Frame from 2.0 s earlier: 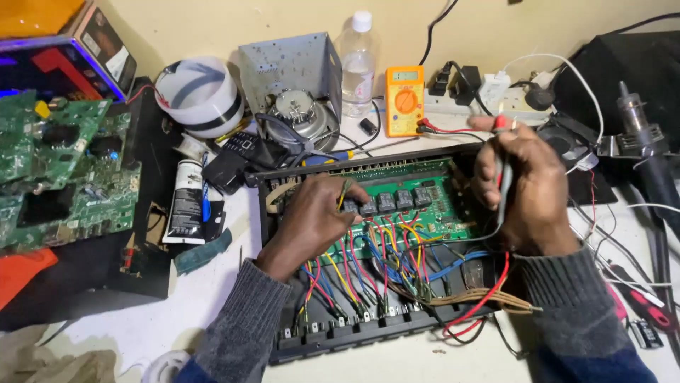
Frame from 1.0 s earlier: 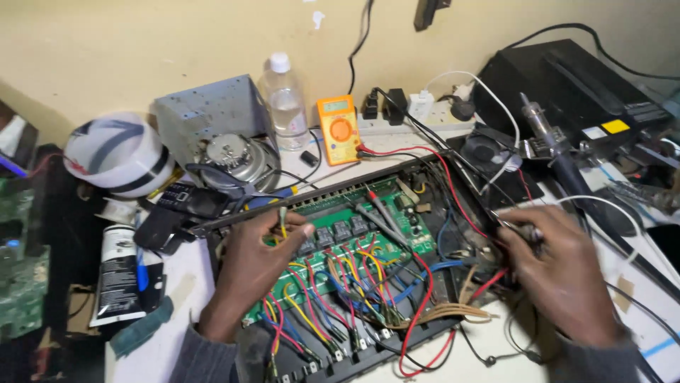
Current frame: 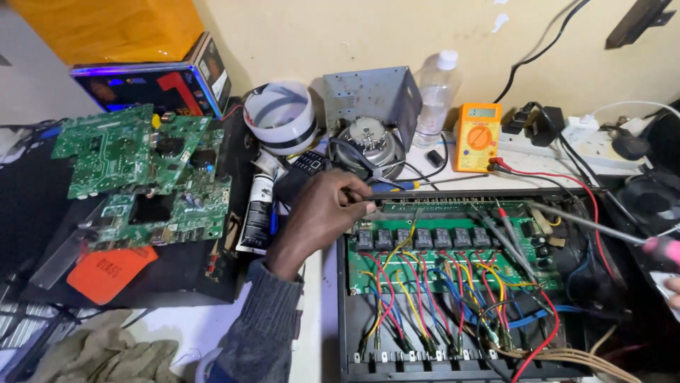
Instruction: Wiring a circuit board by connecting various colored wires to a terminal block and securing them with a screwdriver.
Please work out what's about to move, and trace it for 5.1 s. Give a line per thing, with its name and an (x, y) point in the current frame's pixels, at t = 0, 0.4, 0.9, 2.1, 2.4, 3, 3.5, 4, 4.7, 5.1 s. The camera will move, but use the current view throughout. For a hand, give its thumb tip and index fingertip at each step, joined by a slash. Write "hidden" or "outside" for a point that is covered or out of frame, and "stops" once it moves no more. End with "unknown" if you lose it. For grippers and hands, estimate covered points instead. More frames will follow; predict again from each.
pink-handled screwdriver: (664, 249) (532, 279) outside (506, 264) (504, 263) (483, 259) (657, 274) outside outside outside
left hand: (373, 209)/(371, 202) (374, 208)/(372, 202) (465, 247)/(457, 259) (441, 242)/(416, 272) (438, 242)/(420, 269) (437, 237)/(404, 269) (442, 239)/(426, 274) (448, 243)/(434, 269) (448, 239)/(440, 260) (448, 239)/(437, 260)
right hand: (646, 260)/(620, 240) (539, 276)/(562, 253) outside (473, 277)/(497, 247) (467, 278)/(489, 246) (459, 281)/(441, 239) (554, 275)/(596, 228) outside outside outside

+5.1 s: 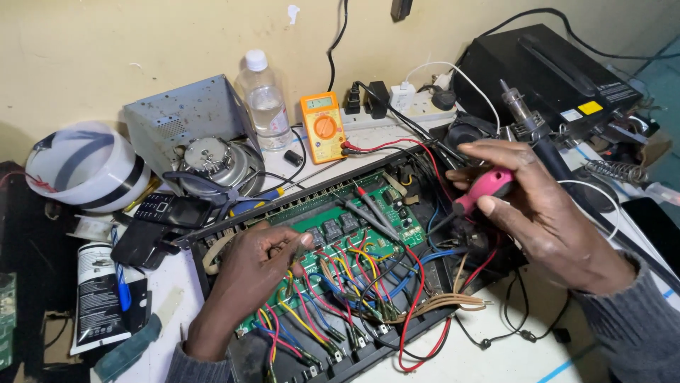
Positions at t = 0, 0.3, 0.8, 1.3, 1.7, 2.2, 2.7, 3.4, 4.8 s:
pink-handled screwdriver: (483, 190) (480, 189) (529, 200) (464, 223) (435, 173) (409, 173) (388, 157) (348, 142) (555, 244)
red multimeter probe: (374, 209) (374, 209) (374, 209) (348, 260) (345, 261) (343, 261) (345, 260) (340, 260) (350, 256)
black multimeter probe: (367, 217) (367, 217) (367, 217) (336, 246) (346, 252) (344, 254) (346, 252) (346, 251) (353, 250)
left hand: (309, 236)/(311, 259) (309, 236)/(313, 255) (309, 239)/(313, 255) (298, 270)/(331, 203) (292, 277)/(343, 245) (292, 273)/(340, 246) (297, 270)/(341, 246) (297, 269)/(342, 245) (312, 258)/(326, 247)
right hand: (481, 203)/(469, 151) (466, 198)/(468, 152) (486, 204)/(533, 170) (445, 229)/(475, 198) (415, 182)/(445, 146) (393, 181)/(415, 147) (368, 171)/(389, 131) (332, 158)/(338, 122) (519, 234)/(523, 229)

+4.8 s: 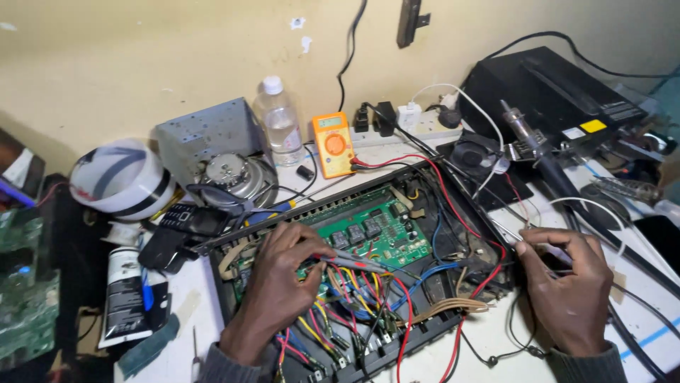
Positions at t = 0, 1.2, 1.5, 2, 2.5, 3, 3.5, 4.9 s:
pink-handled screwdriver: (555, 255) (554, 297) (554, 297) (554, 297) hidden hidden hidden hidden
red multimeter probe: (356, 264) (384, 272) (312, 376) (314, 381) outside outside stops
black multimeter probe: (359, 259) (369, 276) (347, 263) stops
bundle of blue wires: (436, 270) (436, 270) (436, 270) (429, 281) (412, 257) (421, 232) (401, 248) (418, 283)
left hand: (319, 265)/(333, 255) (333, 253)/(334, 236) (329, 248)/(338, 248) (413, 315)/(407, 283) (375, 320)/(384, 300) (381, 310)/(404, 278) (329, 249)/(329, 238) (253, 310)/(258, 295)
right hand: (521, 246)/(525, 241) (403, 296)/(388, 276) (354, 380)/outside (444, 288)/(437, 282) (416, 256)/(409, 241) (433, 219)/(434, 194) (419, 225)/(422, 220) (273, 355)/(266, 366)

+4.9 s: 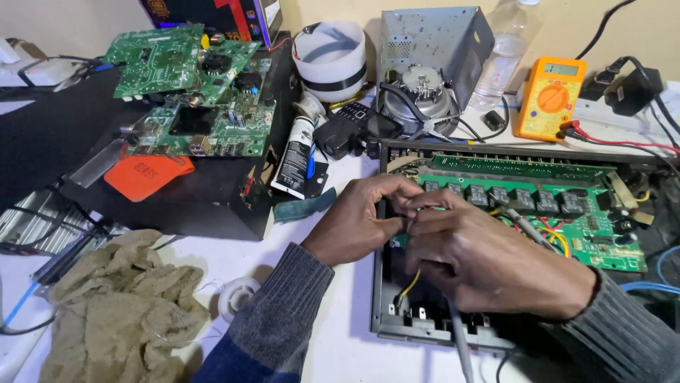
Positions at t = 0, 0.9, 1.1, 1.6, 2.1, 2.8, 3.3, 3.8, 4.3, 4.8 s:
short red wire: hidden (441, 249) (439, 241) (391, 254) (400, 238) (412, 232) (422, 219) (439, 223) (415, 235) (417, 234)
short blue wire: hidden (438, 251) (438, 251) (438, 251) (438, 251) (427, 227) (420, 218) (410, 226) (410, 223) (426, 253)
short yellow wire: (409, 287) (404, 268) (408, 265) (413, 257) stops
left hand: (411, 223)/(426, 209) (394, 246)/(412, 240) (392, 235)/(418, 226) (394, 237)/(418, 209) (396, 211)/(427, 190) (412, 221)/(427, 213) (407, 225)/(421, 226) (394, 228)/(431, 215) (401, 219)/(419, 219) (400, 220)/(417, 221)
right hand: (426, 272)/(416, 278) (458, 232)/(444, 235) (439, 229)/(443, 224) (431, 243)/(412, 236) (442, 250)/(472, 254) (431, 256)/(420, 255) (418, 271)/(407, 266) (427, 270)/(402, 278) (414, 266)/(403, 269) (421, 278)/(416, 269)

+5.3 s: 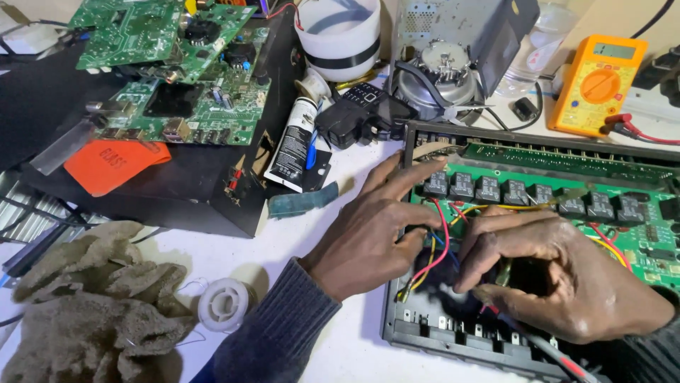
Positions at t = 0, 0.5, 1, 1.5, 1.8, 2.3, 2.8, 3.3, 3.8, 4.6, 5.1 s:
short red wire: (442, 249) (448, 241) (407, 178) (408, 182) (411, 187) (418, 187) (419, 217) (429, 264) (436, 223) (432, 219) (431, 220)
short blue wire: (452, 259) (451, 303) (426, 306) (420, 308) (420, 311) (425, 318) (433, 285) stops
short yellow wire: (429, 260) (449, 212) (417, 207) (418, 212) (419, 213) (422, 213) (407, 231) (409, 243) (394, 225) (403, 229) (406, 234)
left hand: (409, 235)/(440, 233) (439, 205)/(430, 215) (411, 168)/(431, 190) (412, 172)/(433, 193) (415, 173)/(434, 195) (422, 175)/(436, 193) (411, 222)/(431, 207) (419, 233)/(422, 227) (417, 219)/(420, 221) (417, 215)/(421, 220) (410, 213)/(429, 218)
right hand: (462, 286)/(456, 296) (446, 292)/(440, 306) (432, 280)/(420, 300) (428, 285)/(418, 302) (426, 286)/(416, 303) (416, 304)/(417, 316) (440, 251)/(421, 215) (442, 261)/(423, 248) (427, 286)/(403, 293) (434, 286)/(400, 286) (423, 286)/(407, 292)

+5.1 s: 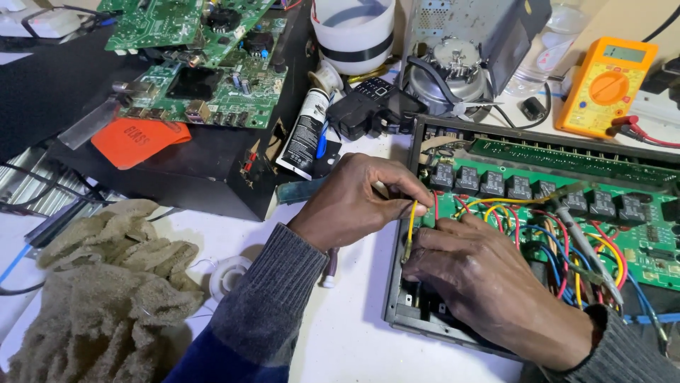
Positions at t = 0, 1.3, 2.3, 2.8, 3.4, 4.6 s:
short red wire: (436, 207) (443, 225) stops
short yellow wire: (411, 221) (417, 238) (428, 224) (425, 225) (426, 242) (416, 265)
left hand: (415, 202)/(434, 207) (408, 222)/(434, 224) (418, 223)/(437, 221) (419, 223)/(435, 220) (415, 212)/(435, 219) (450, 230)/(465, 227)
right hand: (425, 274)/(409, 279) (431, 274)/(404, 282) (436, 264)/(405, 275) (444, 279)/(404, 285) (511, 259)/(473, 252) (542, 275)/(494, 259)

